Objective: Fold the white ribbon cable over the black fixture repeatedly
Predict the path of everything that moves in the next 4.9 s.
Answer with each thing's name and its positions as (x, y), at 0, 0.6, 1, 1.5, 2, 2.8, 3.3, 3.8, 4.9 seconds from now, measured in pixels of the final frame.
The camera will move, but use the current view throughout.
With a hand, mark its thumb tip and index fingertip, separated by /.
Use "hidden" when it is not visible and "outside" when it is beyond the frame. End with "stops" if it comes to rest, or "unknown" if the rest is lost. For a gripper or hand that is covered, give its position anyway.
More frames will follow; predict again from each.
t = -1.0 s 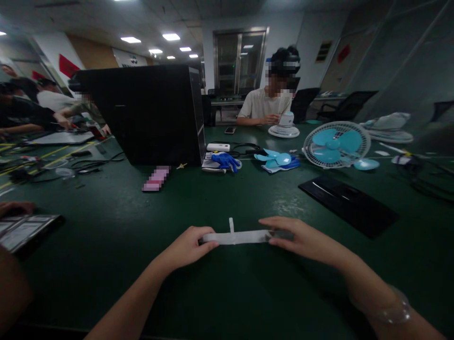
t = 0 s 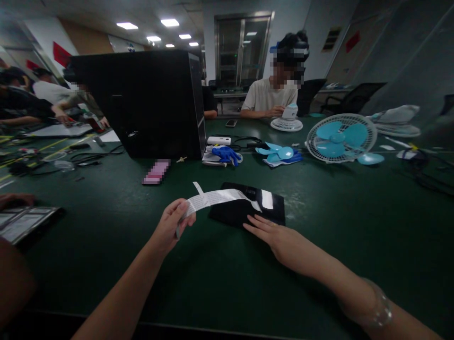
white ribbon cable: (215, 197) (233, 214) (247, 226) (250, 230) (251, 232) (285, 209) (362, 204) hidden (249, 237)
glossy black fixture: (248, 206) (235, 216) (235, 216) (235, 216) (235, 216) (279, 196) (380, 205) stops
left hand: (188, 202)/(185, 214) (206, 214)/(203, 224) (212, 222)/(217, 220) (212, 224)/(209, 226) (203, 209)/(204, 219) (197, 205)/(200, 210) (198, 207)/(201, 211) (194, 203)/(198, 208) (215, 235)/(218, 238)
right hand: (273, 241)/(244, 224) (261, 243)/(246, 231) (262, 234)/(240, 224) (260, 238)/(239, 229) (245, 252)/(235, 229) (283, 214)/(286, 197) (352, 202)/(367, 205) unknown

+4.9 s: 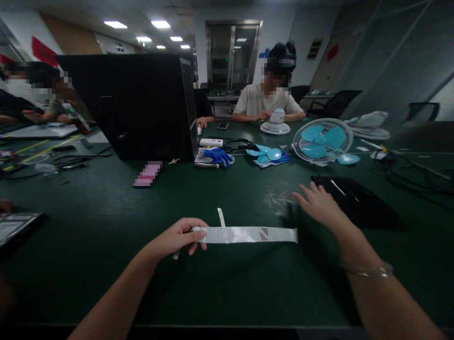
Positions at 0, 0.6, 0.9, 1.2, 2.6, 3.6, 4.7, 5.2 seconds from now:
white ribbon cable: (240, 234) (242, 248) (242, 248) (241, 251) (247, 222) (248, 224) (290, 195) (317, 198)
glossy black fixture: (356, 200) (337, 198) (314, 192) (268, 192) (231, 212) (231, 212) (292, 187) (322, 193)
left hand: (208, 234)/(211, 237) (208, 239)/(211, 243) (208, 239)/(211, 243) (208, 243)/(210, 246) (206, 226)/(204, 216) (195, 210)/(194, 204) (192, 208)/(193, 203) (191, 208)/(193, 204)
right hand: (295, 195)/(299, 190) (316, 203)/(312, 195) (305, 207)/(295, 195) (282, 217)/(262, 204) (257, 226)/(238, 219) (243, 239)/(233, 221) (286, 201)/(294, 191) unknown

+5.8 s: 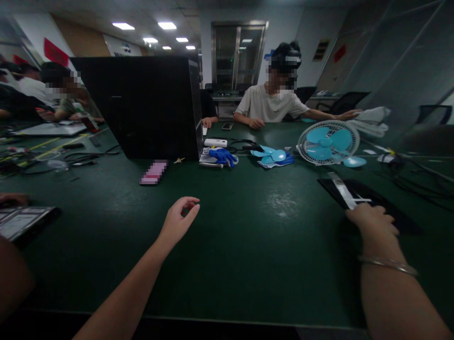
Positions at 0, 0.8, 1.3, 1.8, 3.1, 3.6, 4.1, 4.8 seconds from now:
white ribbon cable: (353, 205) (288, 189) (249, 225) (250, 239) (247, 241) (249, 224) stops
glossy black fixture: (366, 203) (366, 203) (366, 203) (353, 201) (237, 213) stops
left hand: (197, 205)/(198, 202) (196, 202)/(202, 195) (212, 220)/(216, 223) (207, 224)/(212, 229) (207, 221)/(208, 228) (212, 222)/(212, 221) (211, 226)/(211, 222) (205, 214)/(204, 217)
right hand: (347, 206)/(363, 207) (293, 198)/(289, 182) (283, 205)/(276, 191) (322, 204)/(323, 194) (260, 253)/(242, 219) (262, 230)/(240, 221) (258, 230)/(237, 223) (245, 243)/(235, 224)

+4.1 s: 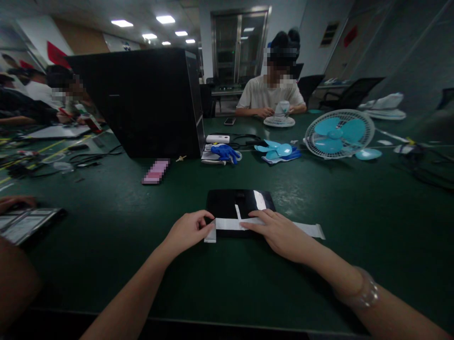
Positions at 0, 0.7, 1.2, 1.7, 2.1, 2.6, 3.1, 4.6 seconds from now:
white ribbon cable: (254, 225) (254, 226) (254, 226) (255, 225) (254, 225) (258, 218) (340, 197) (355, 182)
glossy black fixture: (240, 212) (240, 212) (240, 212) (240, 212) (240, 212) (247, 206) (352, 194) (406, 210)
left hand: (214, 226)/(215, 221) (207, 214)/(206, 216) (204, 212)/(205, 215) (204, 211)/(203, 214) (204, 211)/(203, 215) (204, 211)/(203, 215) (204, 210)/(203, 214) (203, 211)/(204, 211)
right hand: (263, 230)/(241, 223) (250, 243)/(239, 223) (251, 242)/(240, 219) (258, 236)/(251, 203) (257, 239)/(249, 206) (258, 228)/(255, 200) (332, 194)/(347, 196) (356, 187)/(347, 183)

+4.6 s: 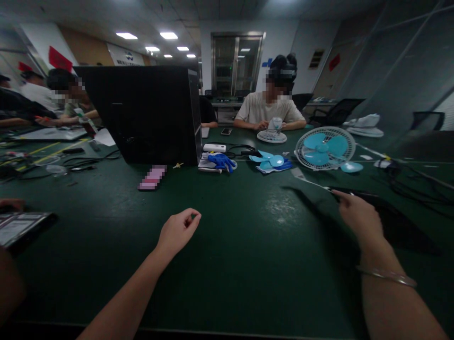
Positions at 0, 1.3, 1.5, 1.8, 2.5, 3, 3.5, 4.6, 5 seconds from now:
white ribbon cable: (339, 193) (240, 239) (239, 255) (237, 256) (239, 259) (248, 231) (246, 233) stops
glossy black fixture: (383, 219) (376, 214) (353, 208) (281, 196) (235, 221) stops
left hand: (199, 217)/(199, 218) (201, 231)/(208, 231) (200, 235)/(205, 236) (199, 233)/(201, 239) (207, 234)/(205, 240) (207, 223)/(209, 231) (209, 229)/(206, 232) (198, 212)/(200, 217) (197, 212)/(199, 217)
right hand: (340, 197)/(333, 193) (335, 208)/(333, 208) (324, 208)/(318, 208) (291, 217)/(278, 205) (262, 249)/(238, 238) (258, 239)/(240, 228) (254, 239)/(237, 231) (241, 254)/(231, 231) (241, 256)/(229, 229)

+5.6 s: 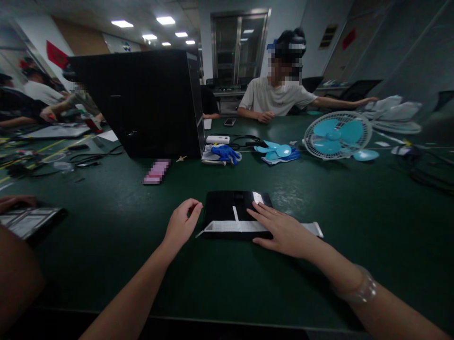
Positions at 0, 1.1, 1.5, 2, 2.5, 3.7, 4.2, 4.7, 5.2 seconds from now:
white ribbon cable: (252, 227) (333, 199) (365, 202) (362, 194) (358, 186) (247, 217) (247, 218) (248, 232) (245, 254)
glossy black fixture: (238, 213) (345, 193) (390, 204) (392, 205) (392, 205) (381, 203) (375, 200) (311, 187) (244, 204)
left hand: (200, 204)/(202, 209) (201, 205)/(203, 210) (201, 207)/(203, 210) (202, 207)/(203, 209) (203, 208)/(204, 210) (210, 213)/(215, 206) (209, 213)/(214, 207) (208, 216)/(212, 213) (209, 220)/(211, 221)
right hand: (255, 241)/(248, 210) (328, 196)/(347, 197) (357, 199)/(374, 203) unknown

